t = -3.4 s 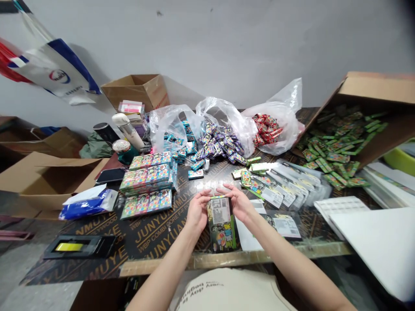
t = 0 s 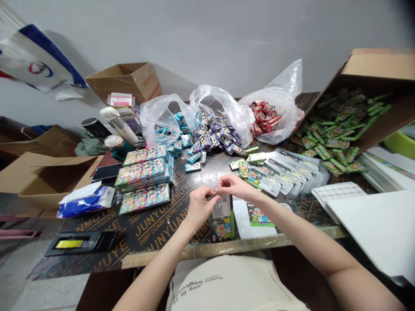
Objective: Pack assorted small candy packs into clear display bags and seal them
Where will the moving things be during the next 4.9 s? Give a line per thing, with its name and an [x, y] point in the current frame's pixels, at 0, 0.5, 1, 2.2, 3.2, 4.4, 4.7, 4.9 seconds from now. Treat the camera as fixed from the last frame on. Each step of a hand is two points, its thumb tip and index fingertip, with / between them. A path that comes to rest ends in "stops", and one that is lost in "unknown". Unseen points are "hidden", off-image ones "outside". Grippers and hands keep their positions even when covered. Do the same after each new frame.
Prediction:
clear display bag with green printed card: [222, 218] [207, 214] [201, 202] [212, 219] [210, 223] [138, 200] [146, 199] [143, 200]
clear display bag with green printed card: [266, 183] [266, 183] [266, 183] [266, 183] [266, 183] [266, 183] [267, 176] [261, 172]
left hand: [220, 197]/[217, 198] [203, 215]/[211, 193] [217, 217]/[218, 206] [210, 199]/[214, 198] [213, 200]/[207, 203] [155, 204]/[159, 195] [165, 203]/[166, 195] [176, 196]/[171, 184]
right hand: [215, 192]/[219, 192] [257, 186]/[255, 186] [258, 189]/[257, 191] [223, 198]/[220, 193] [206, 197]/[213, 197] [260, 184]/[254, 174] [267, 178]/[257, 174] [267, 171]/[260, 166]

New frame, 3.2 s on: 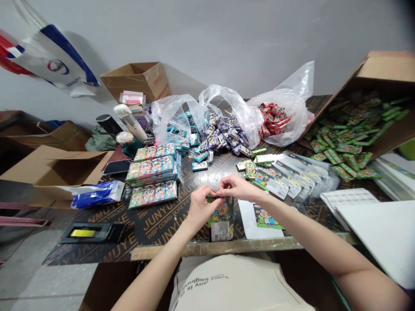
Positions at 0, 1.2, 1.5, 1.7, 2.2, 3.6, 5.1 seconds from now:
clear display bag with green printed card: [221, 219] [150, 195] [157, 193] stops
clear display bag with green printed card: [273, 186] [273, 186] [278, 177] [274, 172] [225, 201] [216, 226] [224, 208]
left hand: [222, 199]/[216, 201] [164, 199]/[168, 191] [173, 199]/[174, 191] [186, 192]/[181, 181] [213, 196]/[217, 184] [219, 213]/[224, 207] [210, 187]/[220, 187]
right hand: [217, 194]/[223, 195] [267, 186]/[262, 175] [275, 180]/[265, 175] [277, 172]/[269, 167] [232, 194]/[235, 190] [223, 212]/[213, 192] [231, 179]/[224, 184]

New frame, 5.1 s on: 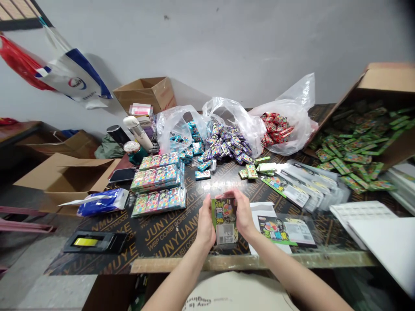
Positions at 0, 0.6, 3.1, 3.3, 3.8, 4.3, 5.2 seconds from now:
clear display bag with green printed card: [225, 222] [228, 228] [218, 210] [212, 209] [208, 214] [203, 222] [197, 229]
teal candy pack: [203, 175] [203, 175] [203, 175] [203, 175] [205, 165] [225, 190] [228, 214]
teal candy pack: [204, 166] [204, 166] [204, 166] [204, 166] [211, 173] [217, 181] [219, 184]
left hand: [213, 198]/[222, 197] [225, 207]/[226, 204] [207, 218]/[211, 194] [223, 228]/[230, 201] [229, 228]/[221, 200] [222, 233]/[217, 205] [228, 211]/[225, 212]
right hand: [234, 190]/[226, 195] [238, 203]/[233, 198] [242, 188]/[248, 196] [211, 185]/[209, 176] [189, 176]/[192, 164] [225, 192]/[226, 172] [232, 230]/[228, 199]

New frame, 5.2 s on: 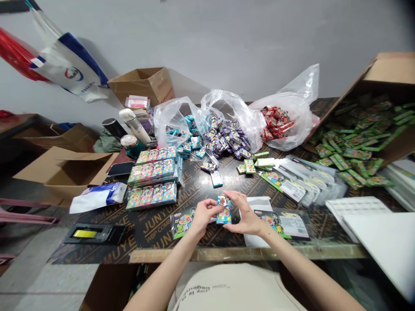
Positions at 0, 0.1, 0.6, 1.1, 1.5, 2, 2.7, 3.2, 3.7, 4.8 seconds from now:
clear display bag with green printed card: [193, 223] [193, 223] [199, 215] [198, 212] [200, 219] [198, 219] [197, 223] [201, 216] [203, 212] [200, 220]
purple candy pack: [207, 167] [207, 167] [207, 167] [207, 167] [208, 168] [214, 197] [222, 206] [229, 211] hidden hidden
green candy pack: [250, 166] [250, 166] [250, 166] [250, 166] [250, 166] [250, 166] [250, 166] [250, 166] [250, 166] [221, 201]
left hand: [224, 206]/[221, 207] [221, 209]/[218, 201] [209, 225]/[207, 195] [207, 223]/[201, 191] [215, 234]/[214, 202] [212, 202]/[213, 201] [218, 204]/[219, 208] [211, 229]/[209, 196] [214, 222]/[207, 191] [222, 203]/[220, 206]
right hand: [228, 224]/[225, 194] [231, 219]/[226, 194] [230, 223]/[225, 198] [222, 208]/[219, 191] [209, 170]/[208, 159] [224, 209]/[220, 179] [226, 219]/[225, 189] [233, 225]/[229, 196] [229, 212]/[230, 193] [228, 218]/[229, 185]

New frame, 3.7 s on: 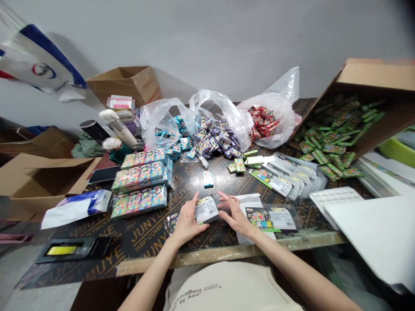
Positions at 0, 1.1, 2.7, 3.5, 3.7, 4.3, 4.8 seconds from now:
clear display bag with green printed card: [195, 214] [191, 223] hidden [195, 219] [193, 221] [191, 225] [200, 220]
green candy pack: [240, 165] [213, 201] hidden hidden hidden hidden hidden
red candy pack: hidden hidden hidden [243, 166] [230, 183] [225, 202] [224, 214]
left hand: [206, 224]/[198, 193] [213, 203]/[211, 207] unknown
right hand: [220, 212]/[220, 193] [219, 218]/[219, 185] [249, 134]/[252, 127] [244, 159]/[240, 156] [234, 175]/[226, 170] [227, 213]/[223, 192] [228, 232]/[224, 196]

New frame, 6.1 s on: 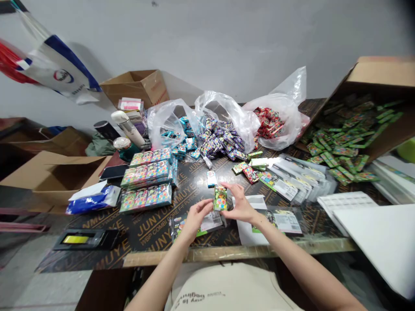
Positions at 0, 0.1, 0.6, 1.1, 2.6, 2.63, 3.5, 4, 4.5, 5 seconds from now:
clear display bag with green printed card: [197, 225] [195, 225] [199, 221] [216, 217] [222, 221] [223, 222] [223, 222] [215, 212] stops
green candy pack: [220, 199] [218, 205] [227, 213] [218, 187] hidden hidden hidden hidden hidden hidden
left hand: [213, 206]/[215, 203] [216, 205]/[217, 208] [206, 235]/[208, 203] [213, 203]/[206, 190] [219, 201]/[223, 198] [219, 201]/[222, 198] [217, 204]/[225, 199] [228, 196]/[226, 191] [237, 196]/[233, 195] [249, 226]/[244, 212]
right hand: [224, 210]/[221, 184] [221, 220]/[216, 192] [229, 227]/[226, 200] [229, 182]/[229, 175] [231, 201]/[228, 198] [231, 201]/[228, 198] [240, 201]/[235, 192] [260, 193]/[260, 188] [258, 189]/[256, 193] [273, 220]/[270, 208]

